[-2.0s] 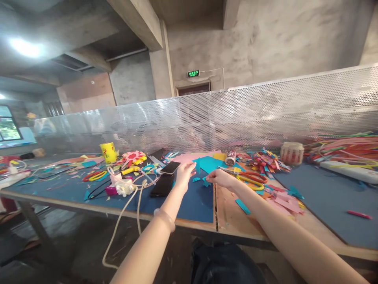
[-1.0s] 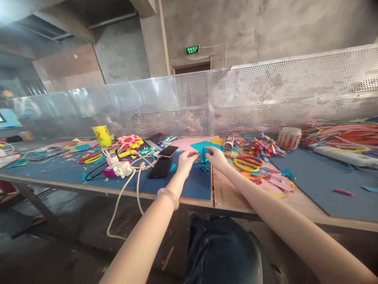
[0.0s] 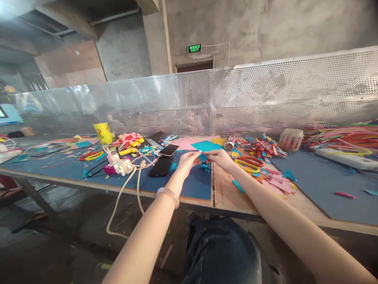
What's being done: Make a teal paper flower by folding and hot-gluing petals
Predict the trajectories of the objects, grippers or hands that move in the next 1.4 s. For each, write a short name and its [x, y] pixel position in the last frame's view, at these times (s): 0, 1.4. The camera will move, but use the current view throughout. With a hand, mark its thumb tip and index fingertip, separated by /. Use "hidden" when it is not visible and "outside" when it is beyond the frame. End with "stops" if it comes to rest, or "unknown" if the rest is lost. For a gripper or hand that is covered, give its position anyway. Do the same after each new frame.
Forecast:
small teal paper piece: [203, 157] [193, 157]
left hand: [201, 151]/[200, 153] [190, 158]/[193, 152]
right hand: [206, 157]/[201, 153] [221, 145]/[219, 140]

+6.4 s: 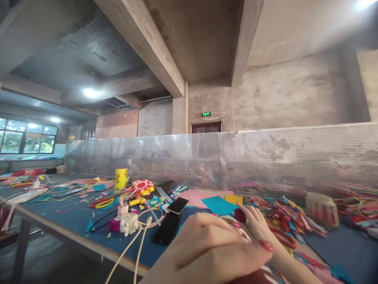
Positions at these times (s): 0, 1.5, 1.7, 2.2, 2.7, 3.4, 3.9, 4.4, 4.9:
small teal paper piece: hidden hidden hidden [209, 224] [209, 224] [209, 224] [220, 224] [219, 213] [219, 214]
dark red glue stick: hidden [218, 230] [220, 228] [220, 210] [221, 215] [207, 203] [219, 200] stops
dark red glue stick cap: [240, 215] hidden hidden [234, 214] [233, 215] [213, 205] [225, 205] stops
right hand: [238, 220]/[234, 205] [226, 208]/[214, 205] [225, 202]/[214, 207] [233, 198]/[222, 203] [232, 199]/[232, 212] [230, 205]/[232, 203] [227, 223]/[224, 226] [222, 214]/[221, 212] [225, 210]/[223, 210]

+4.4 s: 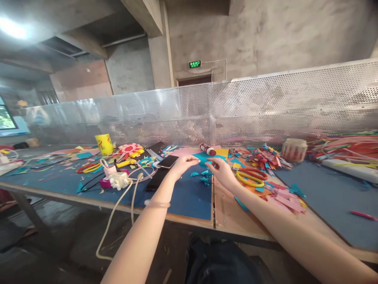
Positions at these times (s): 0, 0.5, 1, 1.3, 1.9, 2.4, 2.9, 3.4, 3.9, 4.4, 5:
left hand: [199, 161]/[199, 161] [200, 162]/[198, 158] [201, 162]/[198, 161] [201, 161]/[201, 163] [204, 166]/[204, 163] [205, 168]/[204, 165] [204, 169]/[204, 164] [204, 169]/[203, 165] [204, 170]/[204, 165] [204, 169]/[201, 158] [205, 172]/[198, 152]
right hand: [207, 164]/[206, 162] [210, 160]/[208, 161] [206, 165]/[206, 163] [208, 166]/[202, 162] [205, 167]/[203, 161] [204, 168]/[204, 168] [204, 168]/[205, 168] [208, 163]/[206, 169] [204, 170]/[207, 173] [206, 172]/[206, 167] [203, 170]/[207, 173]

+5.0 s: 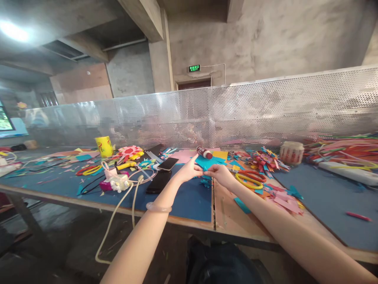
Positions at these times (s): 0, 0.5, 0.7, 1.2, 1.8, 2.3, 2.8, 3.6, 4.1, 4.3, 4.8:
left hand: [206, 174]/[199, 154] [208, 174]/[196, 152] [208, 174]/[196, 152] [208, 175]/[204, 155] [202, 161]/[204, 159] [203, 166]/[201, 160] [205, 173]/[203, 164] [203, 170]/[205, 166] [202, 170]/[203, 162] [203, 169]/[202, 164] [203, 166]/[205, 161]
right hand: [203, 172]/[207, 175] [205, 169]/[206, 170] [205, 168]/[206, 170] [206, 164]/[207, 169] [206, 169]/[204, 165] [211, 165]/[210, 161] [207, 171]/[206, 164] [208, 168]/[206, 168] stops

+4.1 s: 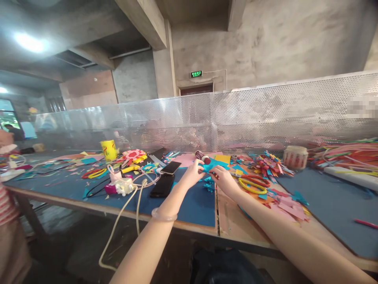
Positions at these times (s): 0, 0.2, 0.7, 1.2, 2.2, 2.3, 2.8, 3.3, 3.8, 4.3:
right hand: [211, 173]/[208, 174] [211, 173]/[208, 174] [211, 171]/[207, 172] [212, 169]/[211, 166] [211, 169]/[210, 169] [211, 169]/[210, 169] [211, 171]/[209, 172] [211, 171]/[209, 170] [211, 171]/[211, 171] [211, 169]/[214, 168]

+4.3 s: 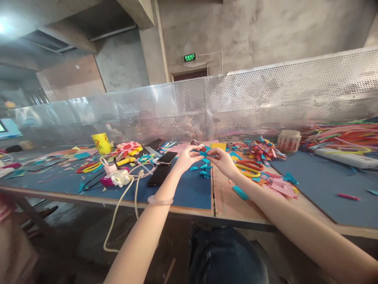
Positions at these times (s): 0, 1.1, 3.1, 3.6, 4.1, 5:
small teal paper piece: [204, 153] [205, 154] [188, 142] [186, 141] [186, 141] [193, 150]
left hand: [204, 158]/[202, 149] [202, 155]/[201, 153] [183, 143]/[188, 141] [181, 143]/[183, 141] [181, 142]/[183, 142] [191, 148]/[194, 145]

